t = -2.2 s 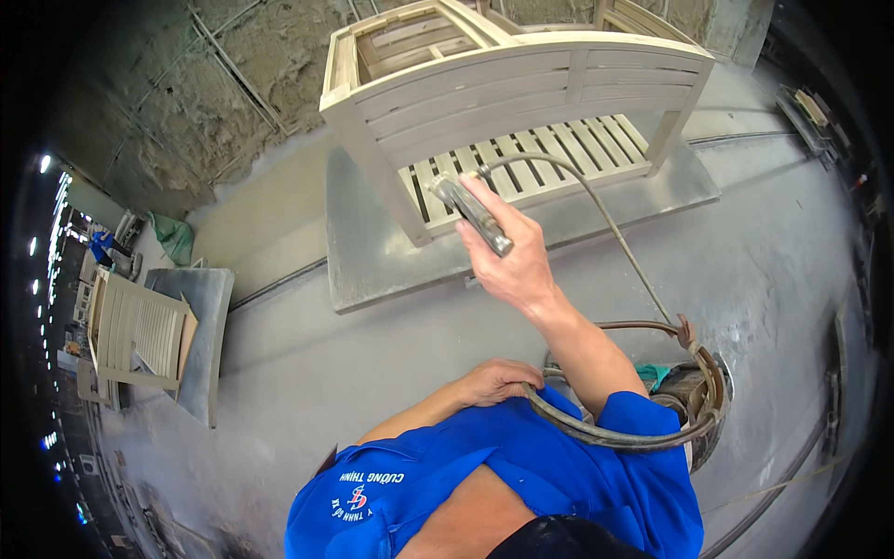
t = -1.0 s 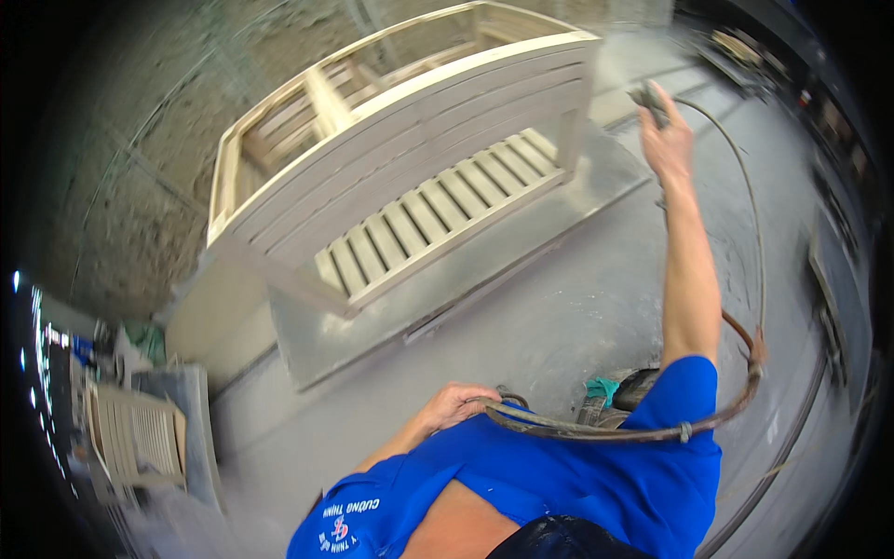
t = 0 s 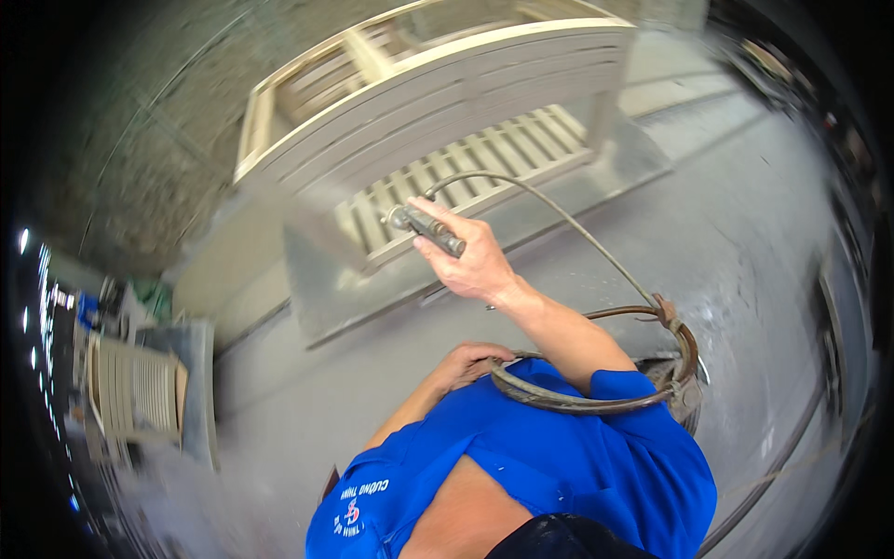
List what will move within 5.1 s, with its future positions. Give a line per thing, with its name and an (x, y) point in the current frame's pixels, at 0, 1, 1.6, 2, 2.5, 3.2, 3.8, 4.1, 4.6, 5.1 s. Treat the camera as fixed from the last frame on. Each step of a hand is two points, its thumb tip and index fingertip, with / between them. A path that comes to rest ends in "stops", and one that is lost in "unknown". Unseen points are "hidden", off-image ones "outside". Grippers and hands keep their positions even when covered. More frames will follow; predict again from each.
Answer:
metal spray gun: (426, 228) (641, 146) (421, 254) (555, 205) (671, 151) (531, 212) (539, 207) (651, 171) (665, 181) (670, 197)
looped spray hoses: (622, 405) (718, 383) (610, 381) (636, 398) (671, 384) (663, 390) (618, 399) (642, 395) (617, 344) (618, 336)
left hand: (499, 364)/(510, 356) (547, 342)/(556, 333) (496, 362)/(504, 352) (524, 345)/(536, 336) (540, 338)/(550, 330) (514, 352)/(525, 345) (495, 348)/(505, 346) (509, 341)/(520, 338) (503, 358)/(511, 348) (489, 364)/(498, 356)
right hand: (421, 242)/(413, 199) (632, 153)/(635, 126) (422, 268)/(409, 232) (544, 211)/(548, 179) (662, 153)/(674, 132) (526, 226)/(523, 190) (533, 216)/(536, 188) (642, 174)/(657, 155) (662, 176)/(664, 175) (666, 192)/(667, 194)

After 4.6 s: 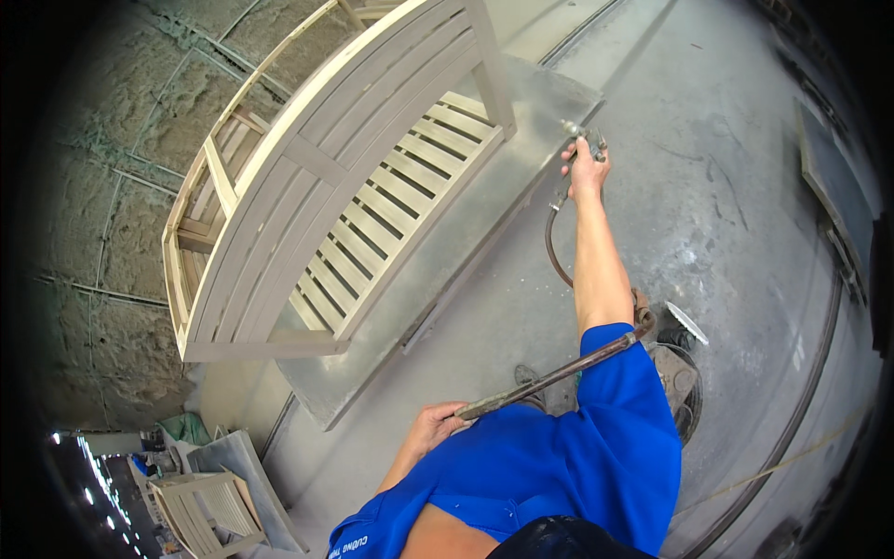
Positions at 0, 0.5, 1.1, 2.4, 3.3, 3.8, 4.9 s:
metal spray gun: (587, 143) (603, 155) (618, 53) (346, 386) (349, 424) (298, 472) (270, 373)
looped spray hoses: (587, 362) (584, 354) (648, 415) (456, 524) (383, 536) (345, 548) (261, 455)
left hand: (467, 422)/(473, 409) (457, 429)/(464, 419) (468, 425)/(478, 419) (393, 513)/(390, 507) (336, 520)/(334, 512) (307, 527)/(302, 521) (230, 455)/(231, 450)
right hand: (580, 139)/(584, 134) (595, 152)/(598, 151) (598, 59)/(614, 27) (342, 394)/(345, 376) (342, 429)/(351, 414) (294, 476)/(301, 465) (266, 373)/(272, 367)

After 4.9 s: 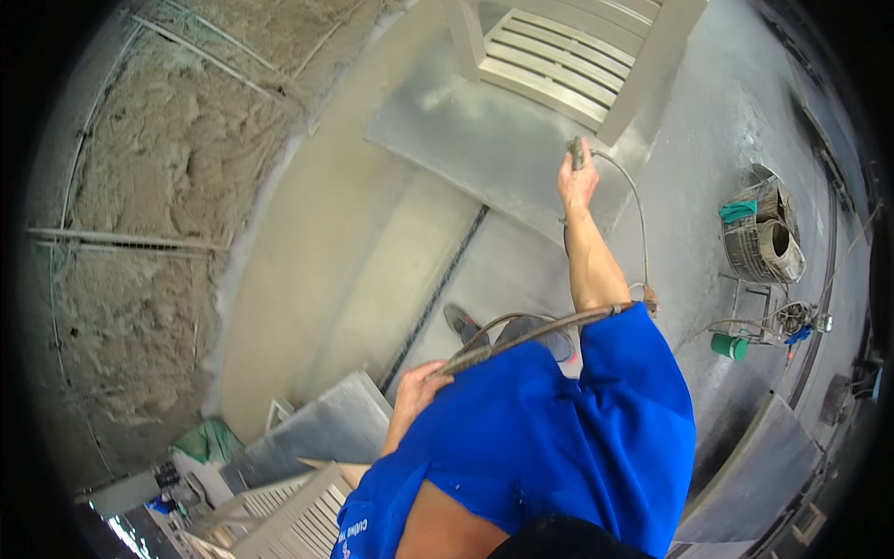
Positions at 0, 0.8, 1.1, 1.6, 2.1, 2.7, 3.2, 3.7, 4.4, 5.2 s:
metal spray gun: (577, 152) (498, 127) (481, 75) (482, 117) (459, 85) (586, 85) (514, 10) outside (721, 106) (657, 187)
looped spray hoses: (566, 323) (459, 306) (457, 298) (452, 271) (490, 300) (524, 321) (526, 285) (529, 241) (547, 344) (612, 255)
left hand: (448, 387)/(450, 373) (373, 363)/(372, 348) (371, 351)/(371, 337) (369, 344)/(370, 332) (375, 342)/(378, 329) (394, 315)/(398, 303) (401, 297)/(406, 284) (402, 292)/(406, 282) (412, 301)/(416, 290) (483, 270)/(480, 255)
right hand: (568, 154)/(583, 141) (489, 124)/(509, 122) (466, 72)/(495, 66) (472, 112)/(492, 109) (455, 95)/(469, 70) (570, 85)/(598, 64) (500, 14)/outside outside (699, 93)/(734, 97) (652, 180)/(665, 182)

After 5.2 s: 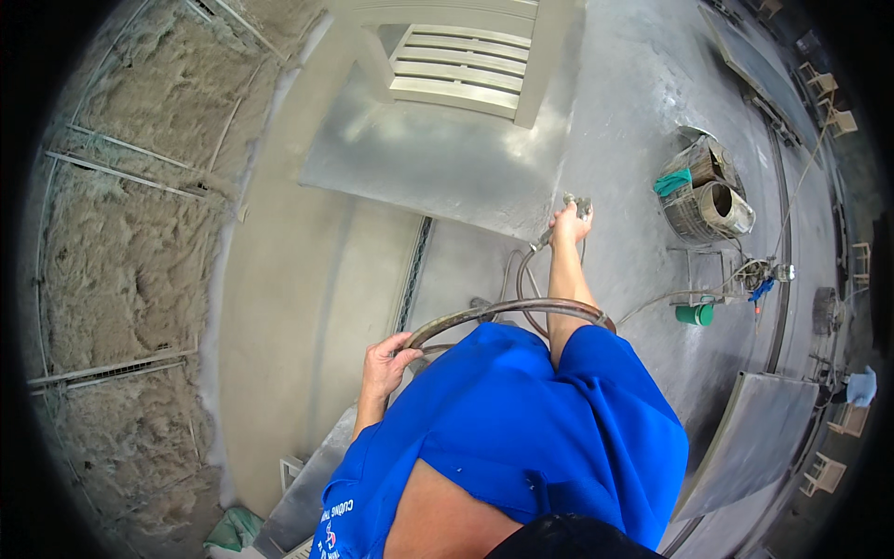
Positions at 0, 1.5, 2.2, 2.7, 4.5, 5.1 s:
metal spray gun: (577, 207) (480, 122) (406, 200) (335, 523) outside outside
looped spray hoses: (538, 305) (538, 284) (476, 292) (455, 377) (515, 464) (509, 476)
left hand: (421, 353)/(416, 339) (488, 403)/(477, 396) (474, 359)/(459, 356) (531, 441)/(520, 448) (581, 501)/(573, 507) (578, 506)/(570, 512)
right hand: (570, 203)/(584, 198) (474, 129)/(480, 110) (398, 208)/(394, 198) (347, 523)/(322, 526) outside outside

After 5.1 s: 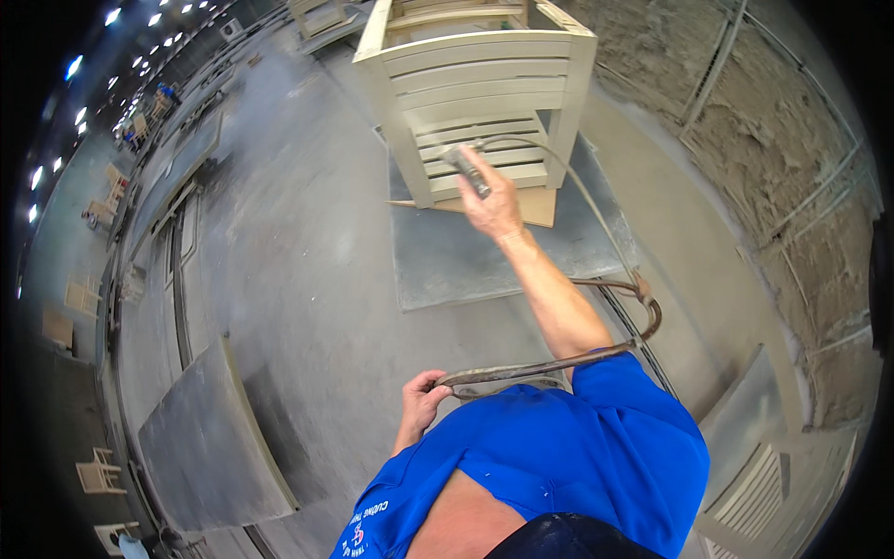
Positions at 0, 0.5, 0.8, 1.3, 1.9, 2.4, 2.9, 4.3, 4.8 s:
metal spray gun: (467, 169) (613, 154) (510, 154) (603, 151) (479, 128) (657, 188) (597, 255) (623, 278) (572, 198)
looped spray hoses: (566, 363) (577, 375) (578, 371) (582, 378) (572, 370) (571, 399) (547, 399) (569, 414) (551, 433)
left hand: (451, 388)/(447, 375) (459, 386)/(457, 372) (460, 387)/(456, 372) (460, 386)/(457, 372) (448, 388)/(448, 375) (456, 387)/(457, 375) (442, 427)/(438, 416) (439, 388)/(436, 381) (398, 394)/(398, 385)
right hand: (458, 178)/(461, 144) (600, 157)/(619, 136) (499, 160)/(509, 123) (588, 151)/(610, 124) (467, 143)/(476, 104) (642, 187)/(666, 176) (591, 253)/(604, 250) (618, 276)/(620, 275) (562, 201)/(573, 184)

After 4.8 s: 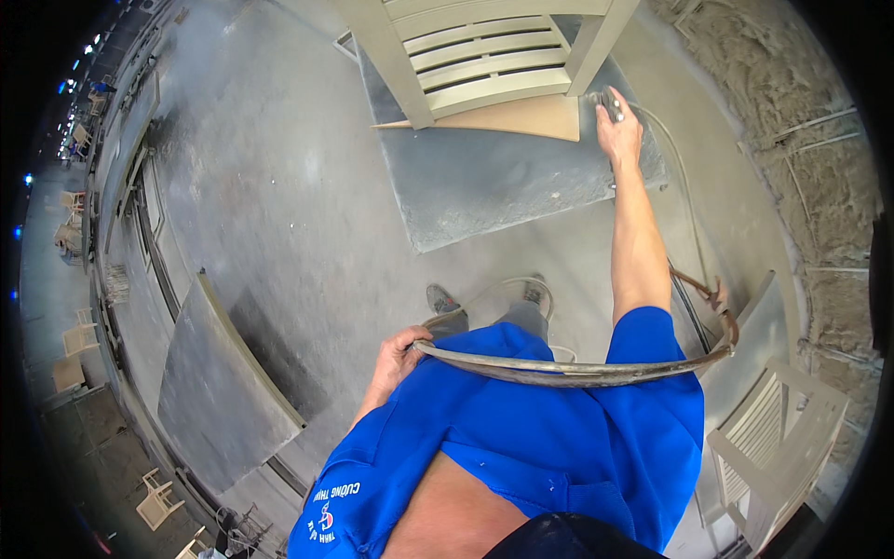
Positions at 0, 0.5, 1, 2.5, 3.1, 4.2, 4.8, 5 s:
metal spray gun: (610, 105) (543, 116) (605, 153) (526, 137) (520, 165) (613, 174) (597, 148) (610, 165)
looped spray hoses: (601, 375) (606, 355) (601, 376) (509, 410) (505, 435) (631, 360) (639, 331) (642, 339)
left hand: (432, 350)/(430, 339) (439, 346)/(435, 337) (441, 346)/(437, 335) (341, 320)/(345, 310) (335, 328)/(337, 320) (513, 383)/(510, 374) (533, 391)/(528, 385) (532, 396)/(527, 389)
right hand: (599, 107)/(610, 88) (535, 125)/(540, 102) (597, 155)/(607, 133) (531, 164)/(518, 124) (523, 197)/(509, 160) (607, 175)/(603, 170) (591, 148)/(588, 150) (606, 168)/(600, 165)

